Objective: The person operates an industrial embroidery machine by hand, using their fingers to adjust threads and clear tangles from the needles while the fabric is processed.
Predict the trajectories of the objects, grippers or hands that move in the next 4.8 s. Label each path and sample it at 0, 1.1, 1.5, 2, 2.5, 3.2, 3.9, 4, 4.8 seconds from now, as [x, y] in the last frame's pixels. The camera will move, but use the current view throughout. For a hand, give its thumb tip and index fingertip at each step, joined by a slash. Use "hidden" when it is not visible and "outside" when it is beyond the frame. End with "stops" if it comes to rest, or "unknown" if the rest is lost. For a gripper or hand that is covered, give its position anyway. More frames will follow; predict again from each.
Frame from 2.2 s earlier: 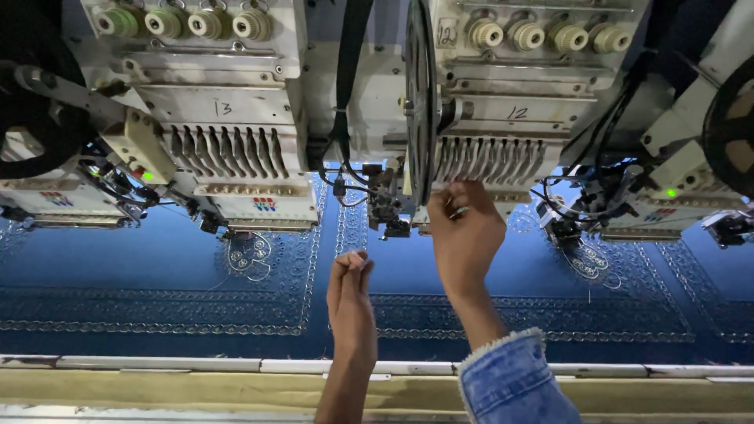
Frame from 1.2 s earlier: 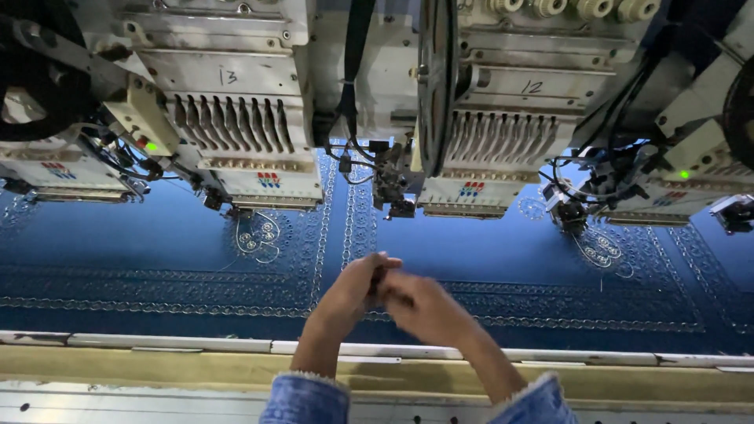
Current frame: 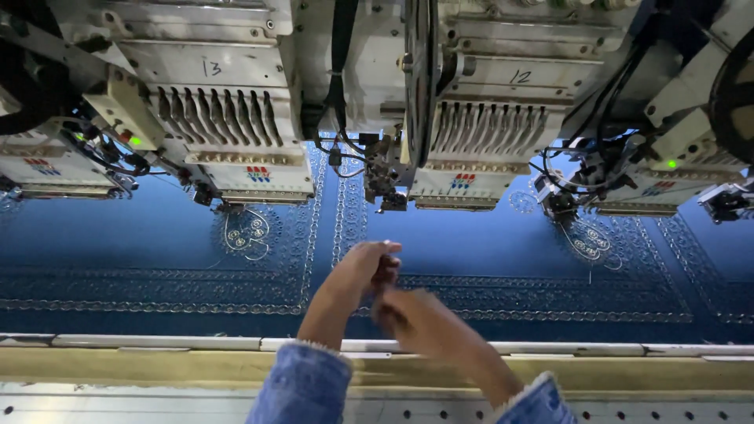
thin embroidery thread: [384, 283] [401, 246] [401, 255] [403, 235] [401, 231] [414, 219] [412, 210] [413, 211] [407, 236]
left hand: [394, 246]/[405, 251] [337, 256]/[339, 256] [398, 245]/[406, 241] [389, 246]/[398, 244] [388, 234]/[390, 235] [413, 208]/[411, 209] [409, 211]/[414, 220] [410, 210]/[415, 220] [398, 284]/[398, 285]
right hand: [387, 323]/[379, 324] [403, 247]/[400, 249] [409, 286]/[398, 273] [415, 219]/[421, 218] [420, 222]/[424, 219] [429, 226]/[428, 223] [423, 222]/[421, 203] [424, 226]/[421, 205] [412, 232]/[410, 225]

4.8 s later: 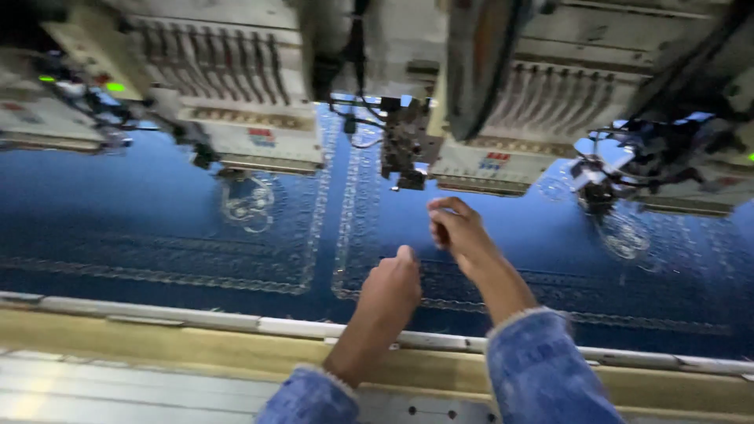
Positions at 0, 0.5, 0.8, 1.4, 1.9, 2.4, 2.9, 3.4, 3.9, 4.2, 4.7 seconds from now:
thin embroidery thread: [424, 218] [436, 239] [424, 202] [429, 205] [433, 260] [456, 246] [437, 176] [445, 180] hidden hidden hidden
left hand: [411, 271]/[410, 271] [428, 220]/[446, 221] [402, 212]/[410, 215] [349, 282]/[351, 281] [380, 246]/[393, 251] [475, 284]/[486, 295] [447, 325]/[452, 334] [432, 316]/[438, 325] [468, 336]/[472, 351] [517, 305]/[506, 322] [588, 227]/[601, 249]
right hand: [430, 214]/[429, 206] [446, 281]/[434, 265] [445, 213]/[442, 192] [440, 210]/[432, 198] [452, 278]/[450, 278] [462, 227]/[446, 235] [454, 177]/[438, 170] [454, 181]/[445, 188] [474, 263]/[394, 273] [518, 340]/[516, 354] [665, 291]/[653, 294]

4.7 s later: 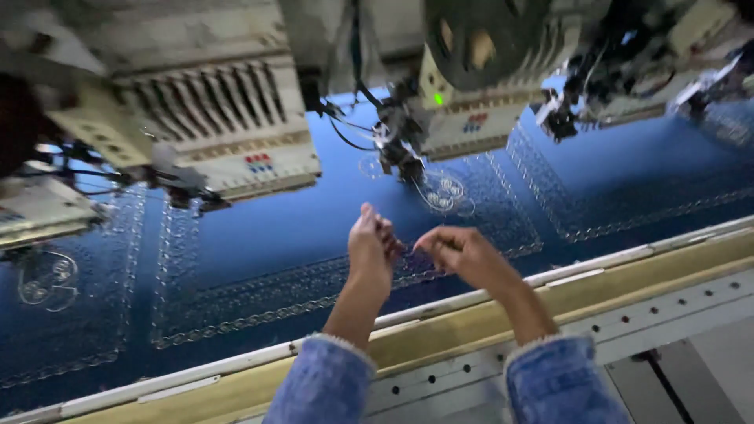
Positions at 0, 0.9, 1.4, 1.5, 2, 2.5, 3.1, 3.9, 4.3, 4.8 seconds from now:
white embroidery cord: [422, 198] [432, 186] [429, 176] [425, 178] [437, 194] [426, 192] [434, 192] [433, 192] [431, 193] [425, 195]
left hand: [366, 207]/[378, 225] [424, 171]/[423, 163] [423, 179]/[419, 177] [427, 187]/[423, 185] [487, 268]/[478, 270] [447, 246]/[448, 242] [436, 242]/[438, 234] [452, 229]/[454, 222] [449, 232]/[451, 226] [445, 232]/[449, 226]
right hand: [427, 247]/[419, 254] [457, 241]/[448, 226] [458, 241]/[448, 227] [459, 239]/[450, 226] [441, 175]/[431, 189] [442, 151]/[432, 152] [445, 172]/[433, 172] [482, 159]/[486, 154] [500, 174]/[493, 172] [514, 147]/[508, 139]

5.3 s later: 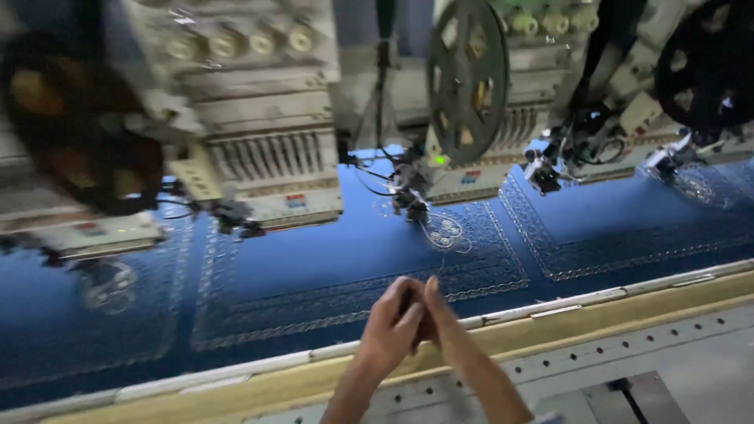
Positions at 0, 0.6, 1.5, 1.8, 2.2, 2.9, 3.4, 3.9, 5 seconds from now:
thin embroidery thread: hidden hidden hidden hidden [159, 289] [156, 310] [159, 313] [168, 299] [128, 324]
left hand: [421, 300]/[426, 298] outside [49, 409]/outside [57, 339]/[90, 356] [127, 324]/[147, 326] [117, 325]/[142, 319] [143, 316]/[160, 309] [150, 325]/[164, 317] [86, 338]/[103, 329]
right hand: [431, 283]/[391, 301] outside [157, 414]/outside [166, 328]/[168, 330] [170, 273]/[178, 263] [169, 305]/[174, 302] [163, 318]/[168, 321] [175, 284]/[179, 273] [156, 311]/[157, 315]

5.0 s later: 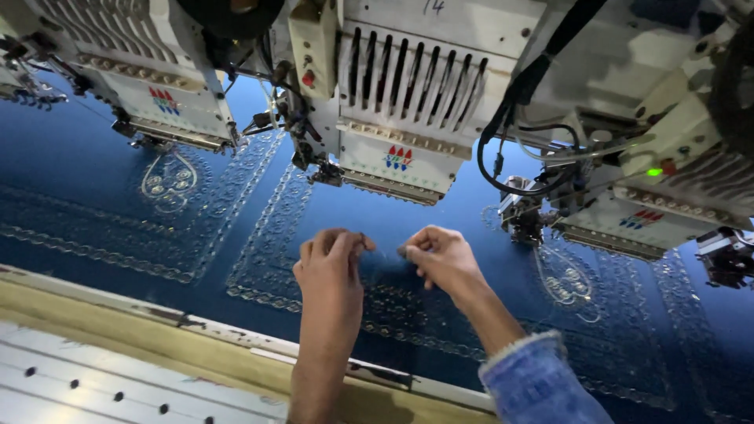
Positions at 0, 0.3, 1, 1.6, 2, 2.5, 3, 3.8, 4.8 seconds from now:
thin embroidery thread: [386, 252] [381, 288] [419, 268] [390, 250] [405, 269] [402, 257] [407, 267] [413, 268] [401, 257]
left hand: [358, 250]/[372, 247] [359, 246]/[372, 244] [399, 331]/[414, 339] [360, 244]/[369, 254] [398, 275]/[390, 281] [400, 276]/[405, 282] [400, 278]/[398, 290] [403, 275]/[408, 283] [387, 266]/[382, 271]
right hand: [405, 249]/[407, 255] [385, 328]/[375, 329] [429, 230]/[423, 223] [431, 244]/[420, 241] [433, 235]/[424, 227] [426, 238]/[421, 229] [418, 235]/[416, 237] [424, 236]/[423, 236] [416, 255]/[418, 255]

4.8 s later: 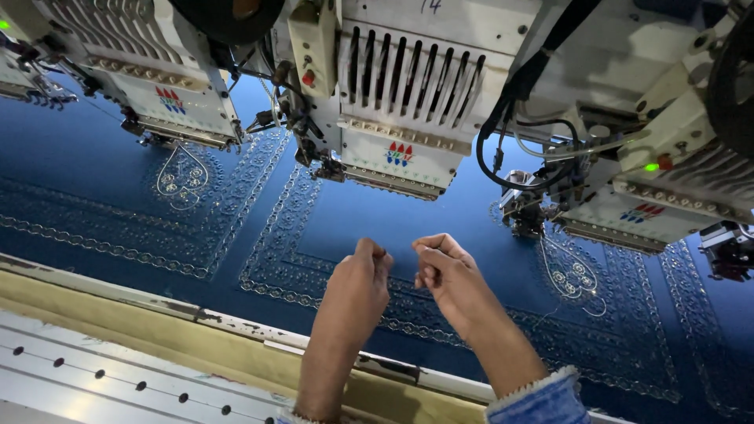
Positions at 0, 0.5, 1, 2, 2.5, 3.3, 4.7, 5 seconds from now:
thin embroidery thread: [402, 251] [396, 257] [395, 277] [404, 277] [398, 225] [404, 231] hidden hidden
left hand: [388, 259]/[383, 264] [383, 262]/[371, 280] [394, 251]/[392, 268] [408, 280]/[408, 281] [374, 242]/[380, 243] [387, 245]/[397, 250] outside unknown
right hand: [417, 249]/[418, 249] [409, 260]/[411, 263] [400, 294]/[404, 304] [398, 316]/[380, 253] [430, 235]/[422, 214] [414, 211]/[418, 212] outside unknown

